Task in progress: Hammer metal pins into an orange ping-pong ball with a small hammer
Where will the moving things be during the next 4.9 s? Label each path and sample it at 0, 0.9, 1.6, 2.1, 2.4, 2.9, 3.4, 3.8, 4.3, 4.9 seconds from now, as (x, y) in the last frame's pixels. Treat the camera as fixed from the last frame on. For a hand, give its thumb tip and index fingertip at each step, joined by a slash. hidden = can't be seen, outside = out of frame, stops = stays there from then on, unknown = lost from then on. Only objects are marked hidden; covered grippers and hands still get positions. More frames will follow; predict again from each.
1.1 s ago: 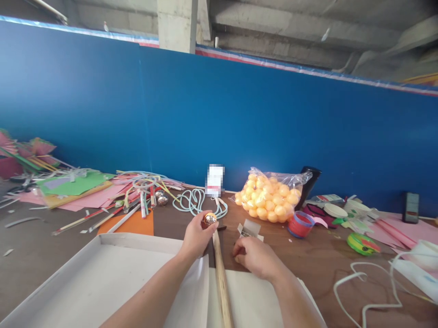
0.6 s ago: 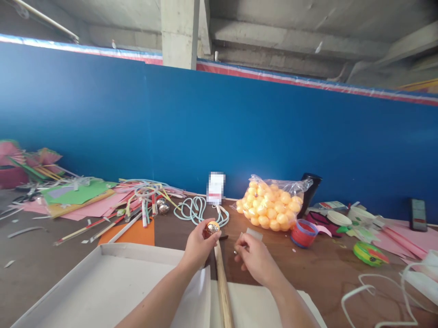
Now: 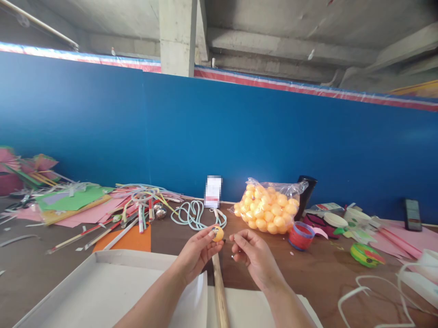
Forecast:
orange ping-pong ball studded with metal pins: (218, 234) (223, 237) (224, 240) stops
left hand: (215, 233)/(219, 226) (224, 241)/(225, 228) (227, 246)/(227, 231) stops

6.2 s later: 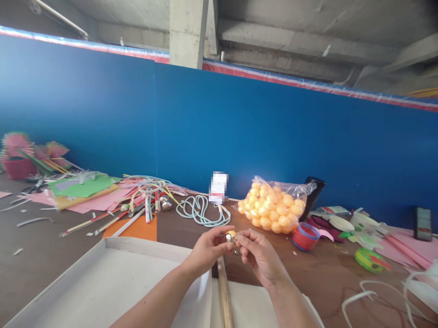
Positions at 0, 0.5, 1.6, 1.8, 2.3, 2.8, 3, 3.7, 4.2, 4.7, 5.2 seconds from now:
orange ping-pong ball studded with metal pins: (231, 237) (231, 237) (230, 239) (231, 239) (221, 226) (211, 219) (207, 218) stops
small hammer with wooden handle: (222, 279) (222, 279) (222, 279) (222, 279) (222, 279) (225, 274) (238, 271) (242, 253) (236, 254) stops
left hand: (233, 245)/(234, 228) (234, 245)/(234, 229) (233, 248)/(234, 230) (233, 247)/(233, 230) (222, 229)/(222, 218) (213, 221)/(210, 212) (211, 218)/(207, 212) (212, 221)/(208, 213) stops
right hand: (240, 235)/(238, 238) (240, 236)/(238, 238) (238, 237)/(240, 243) (237, 237)/(240, 241) (227, 257)/(231, 257) (225, 268)/(222, 262) (228, 256)/(226, 258) (234, 239)/(232, 224) (230, 248)/(227, 228) stops

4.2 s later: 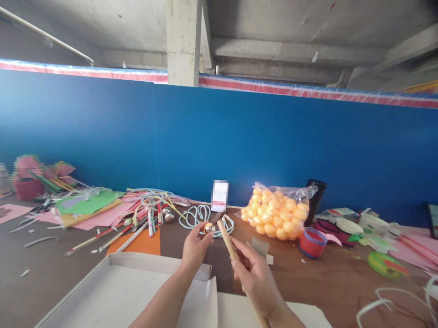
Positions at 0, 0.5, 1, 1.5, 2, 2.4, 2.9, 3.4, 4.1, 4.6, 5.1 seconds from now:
left hand: (214, 231)/(209, 223) (213, 231)/(208, 223) (213, 232)/(209, 224) (213, 232)/(209, 223) (213, 231)/(209, 222) (212, 229)/(210, 221) (213, 229)/(211, 221) (213, 229)/(212, 221) (213, 231)/(215, 219) (204, 224)/(211, 220) (210, 226)/(210, 221)
right hand: (234, 258)/(230, 237) (235, 258)/(230, 238) (235, 261)/(229, 238) (235, 261)/(228, 239) (235, 260)/(230, 239) (235, 260)/(229, 239) (237, 259)/(233, 236) (238, 259)/(234, 237) (241, 255)/(240, 236) (236, 265)/(234, 240) (235, 265)/(232, 242)

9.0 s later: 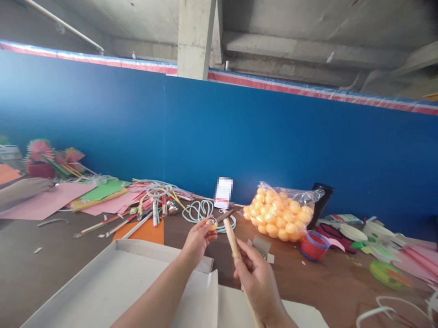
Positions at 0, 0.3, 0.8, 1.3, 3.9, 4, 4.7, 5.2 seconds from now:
orange ping-pong ball studded with metal pins: (212, 224) (212, 225) (211, 224) (211, 224) (211, 225) (211, 224) (214, 226) (227, 231)
small hammer with wooden handle: (238, 260) (237, 260) (238, 259) (237, 259) (234, 277) stops
left hand: (211, 222)/(212, 217) (211, 221)/(212, 217) (211, 221)/(212, 217) (210, 221)/(211, 217) (214, 222)/(212, 218) (214, 223)/(212, 218) (218, 224)/(216, 218) (224, 229)/(228, 222)

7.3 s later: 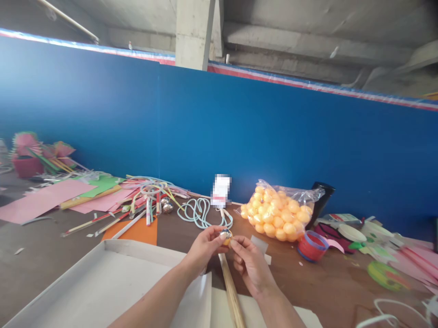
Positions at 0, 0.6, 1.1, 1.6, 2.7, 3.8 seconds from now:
orange ping-pong ball studded with metal pins: (226, 237) (225, 237) (226, 238) (215, 226) (206, 224) (204, 223)
small hammer with wooden handle: (229, 282) (229, 282) (229, 282) (227, 275) (230, 255) (232, 255)
left hand: (226, 234)/(228, 230) (226, 234)/(227, 230) (228, 236)/(229, 231) (213, 223)/(214, 221) (205, 218)/(205, 220) (205, 220)/(202, 218)
right hand: (233, 240)/(232, 243) (232, 240)/(233, 243) (232, 239)/(233, 245) (226, 274)/(230, 267) (227, 254)/(227, 236) (227, 252)/(228, 236)

